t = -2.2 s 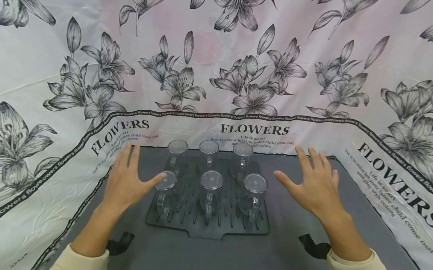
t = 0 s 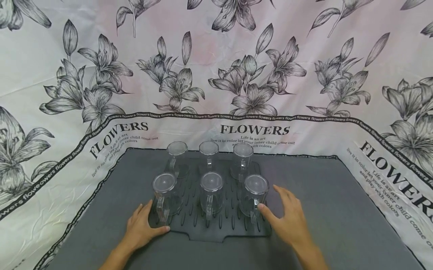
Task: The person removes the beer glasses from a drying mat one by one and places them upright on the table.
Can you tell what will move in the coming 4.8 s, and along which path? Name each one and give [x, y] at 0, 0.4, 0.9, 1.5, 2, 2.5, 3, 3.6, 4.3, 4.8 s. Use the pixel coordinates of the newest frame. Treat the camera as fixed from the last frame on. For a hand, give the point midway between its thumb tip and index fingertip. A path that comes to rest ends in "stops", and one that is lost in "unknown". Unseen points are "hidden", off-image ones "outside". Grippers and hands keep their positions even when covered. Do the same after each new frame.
clear beer glass with handle: [253, 196] [253, 196] [253, 196] [253, 196] [253, 195] [258, 194] [265, 188] [267, 183] [280, 182] [281, 182]
right hand: [269, 193] [267, 199] [261, 204] [254, 207] [253, 207] [257, 206] [264, 201] [272, 199] [270, 203] [269, 205]

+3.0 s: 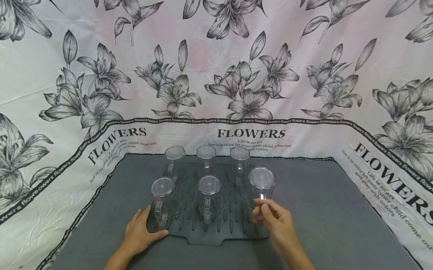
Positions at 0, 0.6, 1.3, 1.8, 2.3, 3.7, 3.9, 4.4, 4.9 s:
clear beer glass with handle: [260, 189] [263, 184] [275, 182] [275, 183] [273, 186] [258, 190] [256, 190] [250, 188] [245, 181]
left hand: [163, 216] [163, 217] [163, 217] [159, 219] [159, 202] [241, 187] [240, 189] [234, 187] [230, 183]
right hand: [261, 203] [268, 200] [265, 204] [265, 206] [261, 208] [250, 217] [249, 218] [268, 203] [263, 206]

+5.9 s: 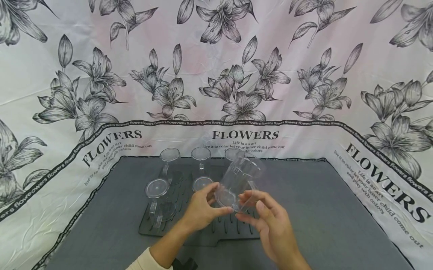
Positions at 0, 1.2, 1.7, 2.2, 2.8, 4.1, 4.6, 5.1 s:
clear beer glass with handle: [238, 181] [247, 181] [261, 173] [271, 169] [278, 163] [280, 158] [278, 163] [275, 169]
left hand: [230, 194] [234, 195] [210, 187] [162, 182] [141, 200] [156, 218] [156, 218] unknown
right hand: [253, 198] [251, 202] [263, 196] [274, 190] [281, 184] [283, 171] [281, 173] [278, 177]

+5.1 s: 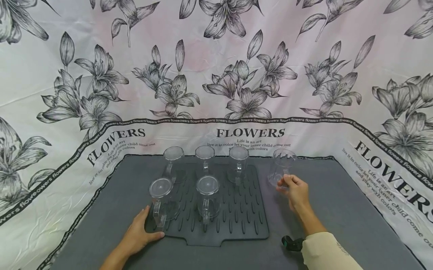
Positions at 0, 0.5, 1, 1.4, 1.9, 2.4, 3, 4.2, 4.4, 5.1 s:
right hand: [284, 177] [284, 179] [285, 180] [285, 179] [288, 177] [304, 170] [291, 174] [233, 193] [230, 194] [219, 201]

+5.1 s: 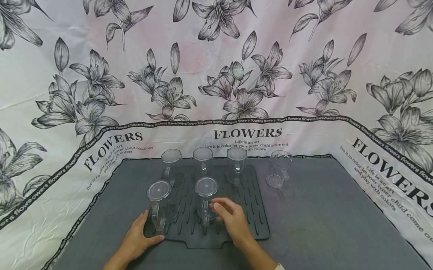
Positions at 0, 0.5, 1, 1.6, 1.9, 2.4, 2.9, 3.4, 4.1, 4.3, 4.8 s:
clear beer glass with handle: [206, 199] [206, 199] [206, 198] [207, 198] [215, 195] [234, 185] [243, 179] [245, 179] [246, 182] stops
right hand: [217, 202] [212, 204] [205, 208] [204, 212] [212, 210] [231, 199] [246, 193] [246, 196] [243, 202] stops

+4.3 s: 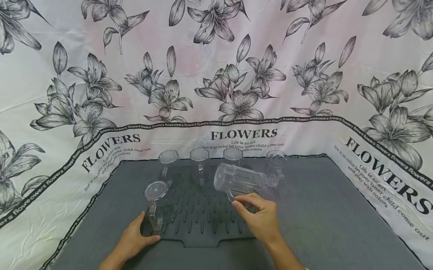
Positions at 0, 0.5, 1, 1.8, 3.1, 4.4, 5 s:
clear beer glass with handle: [241, 181] [241, 182] [240, 185] [231, 192] [226, 183] [227, 184] [231, 186]
left hand: [156, 223] [141, 204] [170, 183] [212, 185] [211, 186] [223, 196] [224, 195]
right hand: [237, 201] [237, 202] [235, 207] [228, 216] [242, 203] [233, 198] [233, 200]

